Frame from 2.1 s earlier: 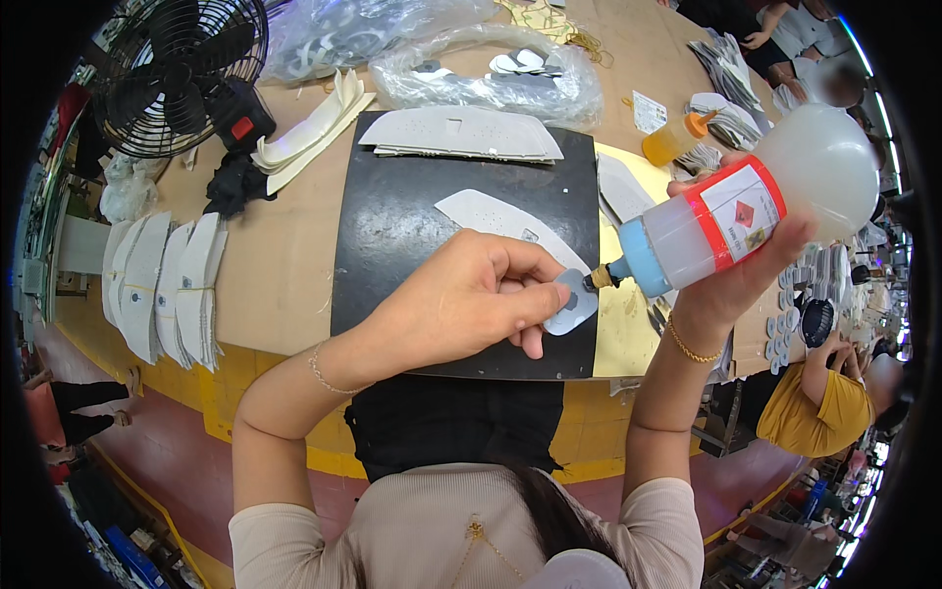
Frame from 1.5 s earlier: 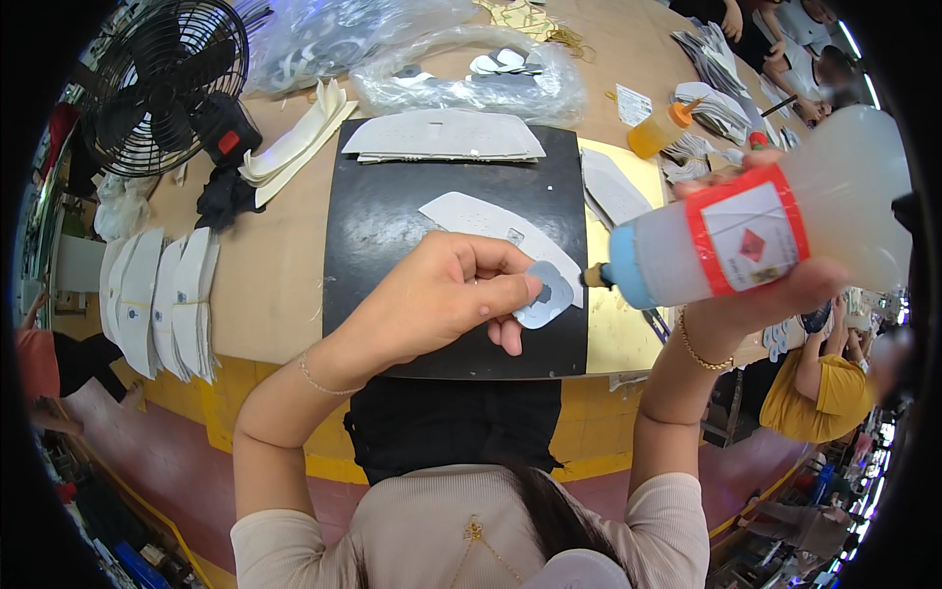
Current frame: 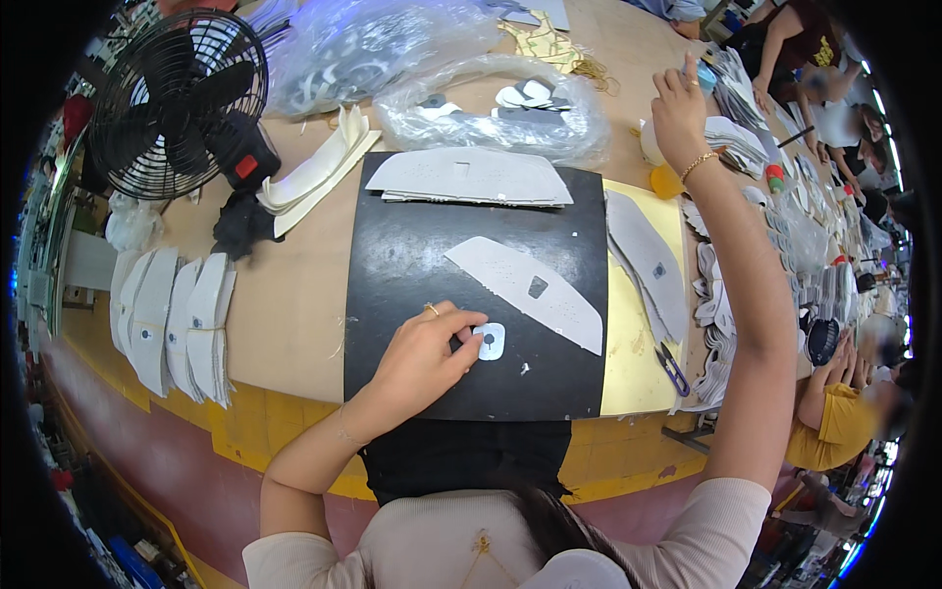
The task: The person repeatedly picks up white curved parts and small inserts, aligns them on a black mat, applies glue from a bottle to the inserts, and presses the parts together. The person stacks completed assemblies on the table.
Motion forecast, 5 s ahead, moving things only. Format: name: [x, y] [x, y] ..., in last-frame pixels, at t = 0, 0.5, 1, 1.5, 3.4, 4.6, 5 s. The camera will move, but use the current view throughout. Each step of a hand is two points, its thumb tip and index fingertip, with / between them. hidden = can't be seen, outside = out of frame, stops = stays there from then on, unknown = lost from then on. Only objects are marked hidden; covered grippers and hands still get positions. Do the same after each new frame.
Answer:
small gray-blue insert: [489, 340] [488, 341] [493, 362] [495, 357] hidden [496, 365] [478, 359]
white curved part with cutout: [534, 287] [534, 287] [535, 285] [503, 384] hidden [495, 364] [492, 356]
left hand: [477, 338]/[480, 324] [475, 321]/[472, 287] [489, 382]/[493, 336] [456, 393]/[452, 359] unknown
right hand: [668, 111]/[668, 104] [589, 238]/[593, 207] [571, 317]/[587, 292] [569, 376]/[571, 359] unknown

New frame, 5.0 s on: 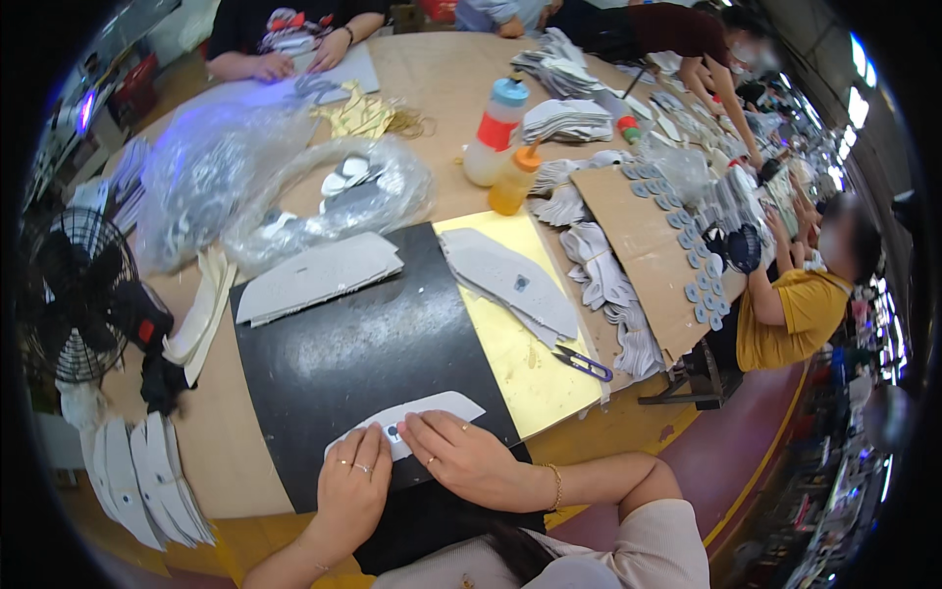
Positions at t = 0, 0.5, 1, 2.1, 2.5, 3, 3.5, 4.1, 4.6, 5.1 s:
small gray-blue insert: [393, 431] [389, 429] [386, 427] [518, 284] stops
white curved part with cutout: [400, 426] [403, 412] [386, 424] [514, 284] stops
small gray-blue insert: hidden hidden hidden [685, 291] [685, 291] [705, 283] [617, 301] [391, 428] stops
left hand: [380, 463]/[383, 439] [380, 467]/[385, 440] [376, 477]/[375, 445] [249, 326]/[234, 292] [267, 307]/[248, 276] [271, 305]/[252, 278] [277, 300]/[257, 278] [277, 304]/[256, 280] [282, 301]/[261, 276] [283, 301]/[279, 291]
right hand: [431, 459]/[407, 427] [413, 451]/[395, 419] [404, 433]/[395, 391] [689, 300]/[701, 296] [685, 297]/[694, 295] [711, 285]/[713, 289] [611, 290]/[613, 278] [410, 451]/[403, 429] [429, 419]/[422, 405] [436, 370]/[428, 329]

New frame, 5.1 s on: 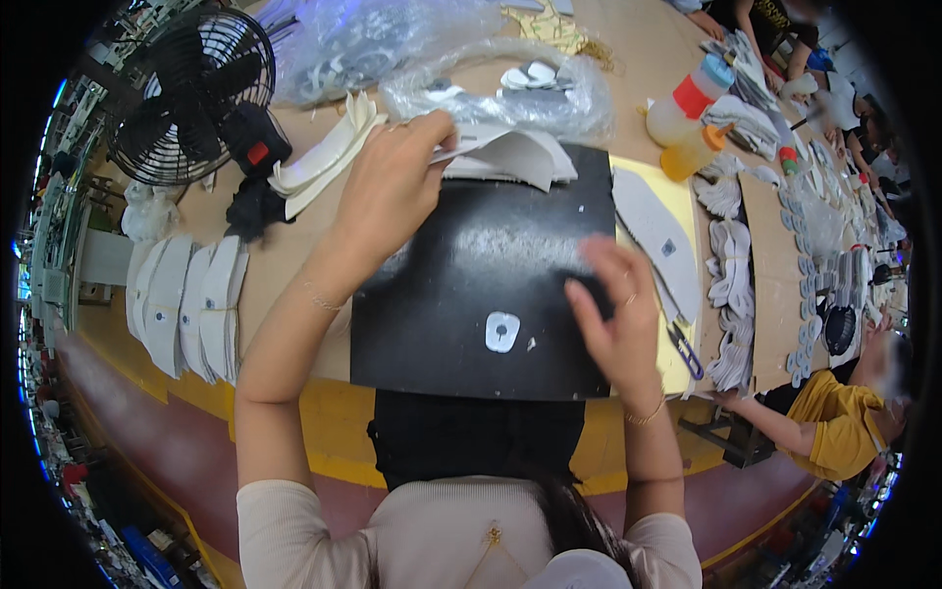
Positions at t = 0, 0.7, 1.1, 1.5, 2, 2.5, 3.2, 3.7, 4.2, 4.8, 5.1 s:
white curved part with cutout: [493, 140] [516, 394] [520, 393] [525, 384] [513, 354] [513, 349] [511, 347] [511, 346] [510, 345] [510, 337] [511, 336]
left hand: [442, 161]/[443, 148] [472, 382]/[459, 385] [469, 389]/[458, 389] [479, 375]/[469, 372] [471, 359]/[464, 351] [479, 361]/[467, 341] [479, 359]/[467, 340] [479, 358]/[468, 339] [473, 362]/[466, 338] [478, 382]/[496, 347] [472, 384]/[501, 349]
right hand: [570, 291]/[586, 247] [558, 391]/[561, 379] [561, 385]/[565, 371] [567, 378]/[573, 365] [558, 344]/[567, 323] [555, 336]/[564, 315] [552, 335]/[562, 316] [552, 334]/[561, 315] [553, 335]/[553, 311] [548, 368]/[522, 335] [548, 370]/[525, 327]

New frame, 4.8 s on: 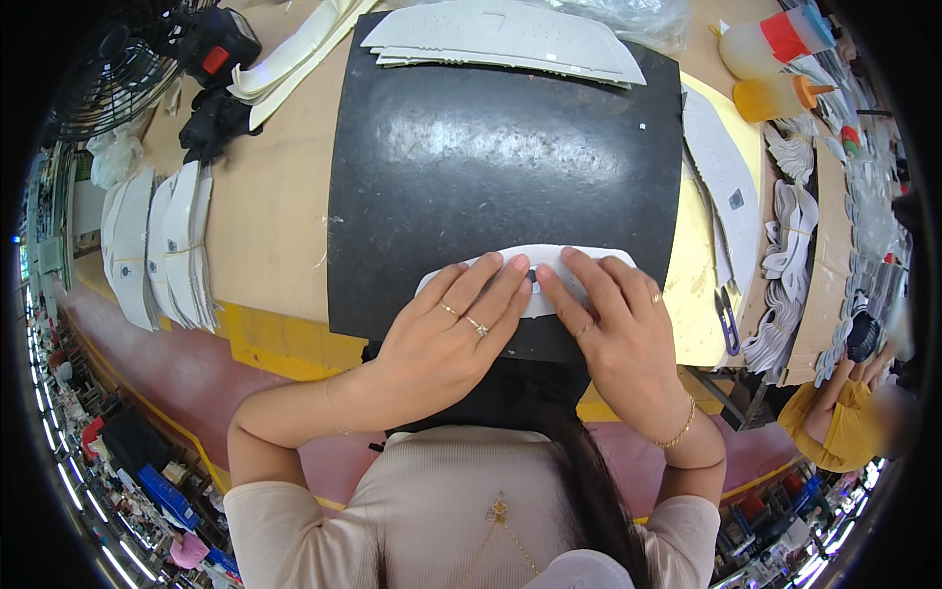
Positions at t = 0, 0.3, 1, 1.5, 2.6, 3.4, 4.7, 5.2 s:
small gray-blue insert: [531, 277] [531, 276] [720, 202] [737, 183] stops
white curved part with cutout: [533, 275] [534, 275] [706, 183] [732, 181] stops
small gray-blue insert: hidden hidden hidden [809, 371] [546, 213] [539, 253] stops
white curved part with cutout: [500, 34] [500, 34] [500, 34] [485, 37] [486, 271] [530, 324] [541, 331] [539, 269]
left hand: [488, 330]/[515, 290] [482, 333]/[522, 295] [438, 23]/outside [420, 20]/outside [442, 292]/[455, 273] [485, 323]/[486, 309] [495, 311]/[489, 299] [500, 267]/[486, 235]
right hand: [576, 321]/[549, 278] [576, 323]/[554, 270] [737, 227]/[750, 217] [819, 371]/[816, 377] [561, 218]/[573, 187] [585, 344]/[590, 320] [606, 326]/[612, 310] [596, 264]/[611, 244]

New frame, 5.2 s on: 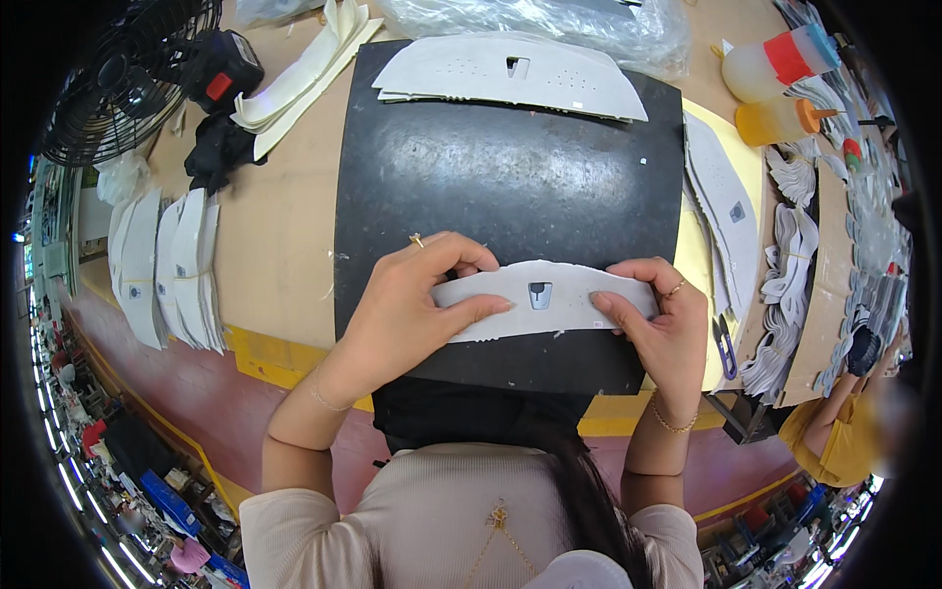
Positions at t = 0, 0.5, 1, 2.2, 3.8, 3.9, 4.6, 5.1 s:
small gray-blue insert: [540, 294] [540, 294] [540, 294] [535, 294] [744, 238] [745, 241] [537, 307] [537, 305]
white curved part with cutout: [540, 297] [540, 297] [540, 295] [534, 288] [734, 233] [736, 236] [537, 303] [529, 297]
left hand: [501, 302]/[487, 271] [501, 301]/[486, 273] [503, 302]/[488, 274] [476, 315]/[516, 275] [436, 221]/[457, 158] [442, 218]/[464, 154] [470, 333]/[495, 295] [511, 358]/[535, 331]
right hand: [595, 297]/[610, 277] [595, 298]/[611, 278] [594, 297]/[610, 280] [577, 316]/[563, 272] [756, 254]/[749, 240] [766, 252]/[758, 237] [588, 319]/[583, 287] [583, 332]/[551, 290]

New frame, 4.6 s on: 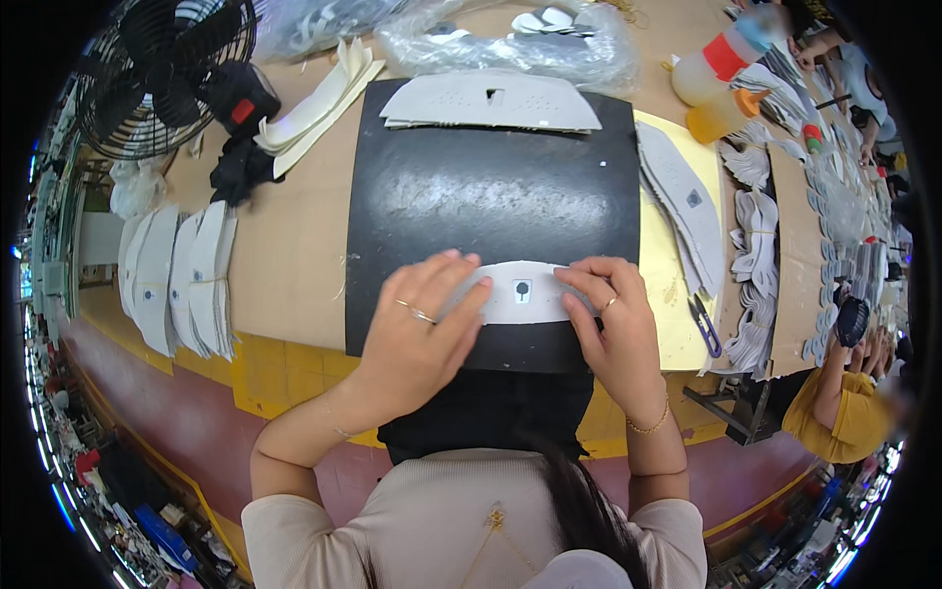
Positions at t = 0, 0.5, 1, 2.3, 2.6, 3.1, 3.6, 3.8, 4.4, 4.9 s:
small gray-blue insert: [523, 292] [525, 295] [518, 294] [697, 205] stops
white curved part with cutout: [523, 292] [517, 291] [512, 296] [692, 202] stops
white curved part with cutout: [493, 99] [493, 99] [493, 99] [483, 323] [450, 316] [500, 357] [474, 416] [473, 414] [449, 491] [442, 485]
bunch of white curved parts: hidden hidden hidden [463, 191] [470, 195] [473, 194] [477, 212] [473, 219] [495, 188] [520, 175]
small gray-blue insert: hidden hidden hidden hidden hidden [813, 349] [823, 351] [651, 302] [557, 219] [492, 298]
left hand: [466, 323]/[485, 282] [504, 346]/[524, 318] [429, 113]/[417, 81] [437, 308]/[442, 287] [412, 326]/[411, 299] [471, 386]/[457, 369] [429, 439]/[425, 417] [438, 433]/[428, 413] [408, 492]/[405, 478] [412, 501]/[394, 486]
right hand: [570, 303]/[561, 273] [568, 320]/[534, 280] [555, 312]/[568, 273] [818, 357]/[821, 360] [823, 342]/[819, 352] [815, 345]/[813, 356] [832, 359]/[832, 360] [683, 282]/[649, 284] [568, 184]/[570, 203] [486, 320]/[495, 318]

